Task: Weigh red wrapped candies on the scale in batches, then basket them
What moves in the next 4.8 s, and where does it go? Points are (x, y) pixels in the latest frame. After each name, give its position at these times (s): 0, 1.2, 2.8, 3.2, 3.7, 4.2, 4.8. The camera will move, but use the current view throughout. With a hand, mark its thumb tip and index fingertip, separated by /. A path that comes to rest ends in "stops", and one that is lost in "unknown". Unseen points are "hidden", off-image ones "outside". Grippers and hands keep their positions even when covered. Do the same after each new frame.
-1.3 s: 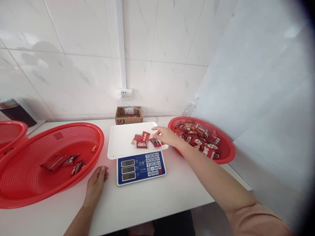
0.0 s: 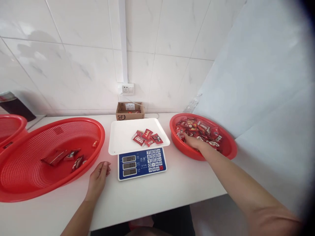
red plastic mesh basket with sticker: (10, 130) (10, 130) (10, 130) (10, 130) (39, 136) (57, 140) (59, 144)
red KitKat packet: hidden (192, 128) (146, 138) stops
left hand: (108, 163)/(110, 165) (109, 163)/(110, 164) (107, 163)/(109, 166) (94, 172)/(95, 169) unknown
right hand: (181, 134)/(183, 138) (193, 124)/(191, 121) (186, 147)/(186, 144) stops

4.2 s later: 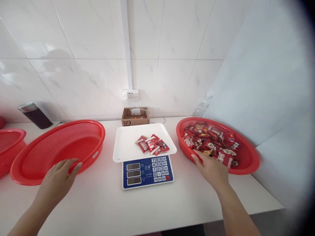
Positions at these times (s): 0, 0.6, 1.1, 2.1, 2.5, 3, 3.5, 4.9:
red and gold candy packet: (140, 140) (143, 140) (131, 143) (77, 153) (77, 153) (77, 153) hidden hidden
red candy packet with yellow lettering: (155, 138) (155, 138) (155, 138) (123, 129) (77, 144) (77, 144) hidden hidden
red candy packet with dark picture: (163, 146) (163, 146) (163, 146) (163, 146) (163, 146) (155, 139) hidden hidden
red Coco candy packet: (143, 146) (144, 144) (122, 150) (58, 165) stops
small red and white candy packet: (156, 150) (156, 150) (156, 150) (156, 150) (156, 150) (151, 140) hidden hidden
red KitKat packet: (151, 144) (151, 144) (151, 144) (122, 132) (65, 157) stops
left hand: (81, 164)/(79, 163) (147, 148)/(147, 137) (97, 131)/(97, 123) (124, 136)/(125, 124) (145, 143)/(144, 134) (151, 140)/(155, 138) (101, 154)/(101, 151) (105, 165)/(106, 165)
right hand: (196, 155)/(195, 151) (196, 155)/(194, 151) (196, 156)/(195, 151) (196, 157)/(195, 150) (196, 156)/(195, 150) (197, 157)/(195, 150) (200, 149)/(196, 143) (195, 152)/(191, 139)

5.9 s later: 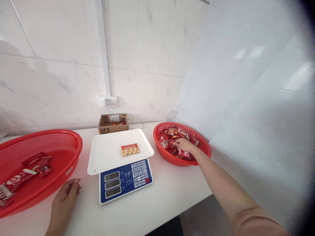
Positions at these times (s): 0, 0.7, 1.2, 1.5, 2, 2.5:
right hand: (172, 143)/(175, 148) (136, 134)/(134, 135) (172, 148)/(172, 146) (178, 160)/(172, 152) (175, 145)/(170, 143) (176, 135)/(175, 132)

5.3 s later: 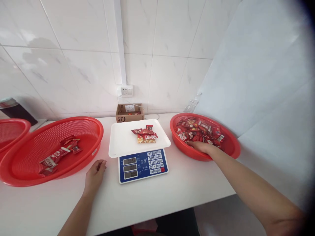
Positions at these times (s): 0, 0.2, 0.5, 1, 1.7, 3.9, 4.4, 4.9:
red plastic mesh basket: (11, 133) (11, 133) (11, 133) (11, 133) (11, 133) (66, 129) hidden hidden
red and gold candy packet: hidden hidden (172, 129) (142, 132) (132, 140) stops
left hand: (106, 162)/(106, 164) (106, 162)/(106, 164) (106, 161)/(106, 164) (105, 162)/(105, 165) (105, 162)/(106, 165) (26, 153)/(43, 145) unknown
right hand: (188, 142)/(191, 146) (193, 143)/(190, 142) (180, 128)/(177, 126) (145, 131)/(143, 132) (150, 119)/(147, 119) (190, 146)/(188, 145) stops

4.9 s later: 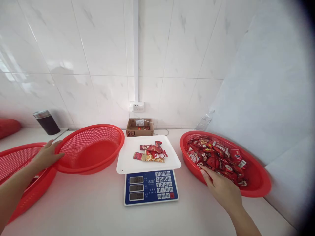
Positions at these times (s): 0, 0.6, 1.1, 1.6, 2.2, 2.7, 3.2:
red and yellow biscuit packet: (157, 159) (157, 159) (157, 159) (157, 159) (158, 157) (110, 140) (93, 161)
long red candy packet with white lettering: (159, 155) (159, 155) (159, 155) (159, 155) (162, 156) (116, 139) (107, 150)
long dark red candy packet: (146, 147) (146, 147) (127, 140) (110, 134) (103, 154) hidden hidden
red and gold candy packet: (140, 157) (143, 156) hidden hidden (93, 161) hidden hidden

